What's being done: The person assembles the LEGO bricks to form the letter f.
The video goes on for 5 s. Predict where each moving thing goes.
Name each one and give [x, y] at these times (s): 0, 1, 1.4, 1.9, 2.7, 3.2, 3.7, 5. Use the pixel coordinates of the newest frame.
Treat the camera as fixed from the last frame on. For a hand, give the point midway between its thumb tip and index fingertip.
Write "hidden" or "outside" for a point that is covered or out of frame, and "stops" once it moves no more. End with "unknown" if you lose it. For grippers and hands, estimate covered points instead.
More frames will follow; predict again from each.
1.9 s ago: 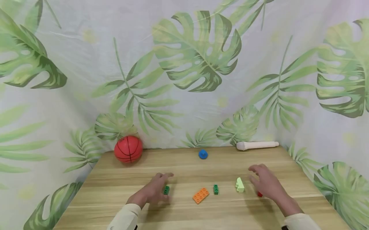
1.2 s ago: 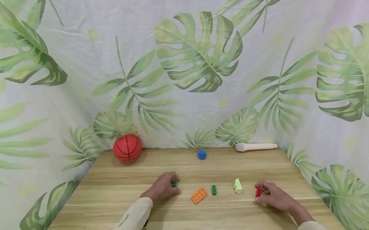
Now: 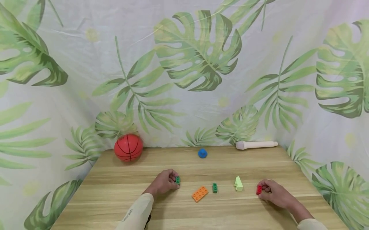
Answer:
red LEGO brick: [259, 190] [259, 189] [255, 184] [223, 168] [178, 177] [177, 180] [179, 179] [180, 181]
right hand: [250, 191] [250, 191] [245, 185] [215, 169] [172, 177] [171, 181] [172, 182] [176, 182]

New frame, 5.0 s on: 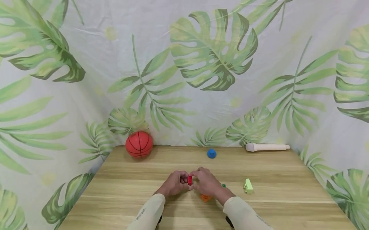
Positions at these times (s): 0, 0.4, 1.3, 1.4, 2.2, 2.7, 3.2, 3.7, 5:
orange LEGO plate: [206, 197] [206, 197] [206, 197] [206, 197] [208, 195] [208, 195] [202, 188] [191, 177] [191, 179]
right hand: [185, 180] [205, 187] [215, 194] [214, 193] [202, 197] [201, 197] [195, 187] [185, 177] [185, 178]

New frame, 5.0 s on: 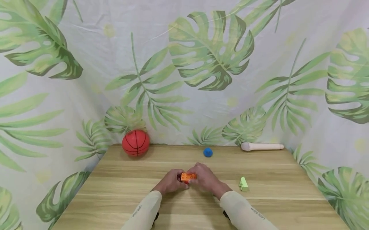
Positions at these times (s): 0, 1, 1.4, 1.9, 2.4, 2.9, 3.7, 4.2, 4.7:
dark green LEGO brick: hidden [217, 193] [217, 193] [219, 196] [220, 195] [217, 191] [187, 173] stops
right hand: [181, 177] [187, 176] [207, 186] [212, 195] [212, 195] [210, 191] [180, 174] stops

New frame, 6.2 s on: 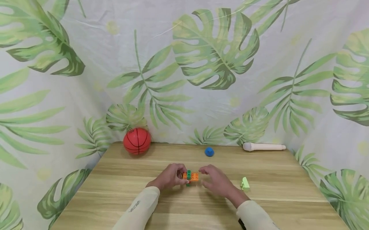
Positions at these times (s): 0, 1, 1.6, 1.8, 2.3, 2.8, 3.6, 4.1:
lime green LEGO brick: [244, 184] [251, 187] [250, 191] [249, 191] [249, 191] [232, 175] [192, 172] [193, 172]
right hand: [193, 176] [241, 188] [242, 191] [242, 191] [240, 192] [223, 174] [183, 171] [184, 172]

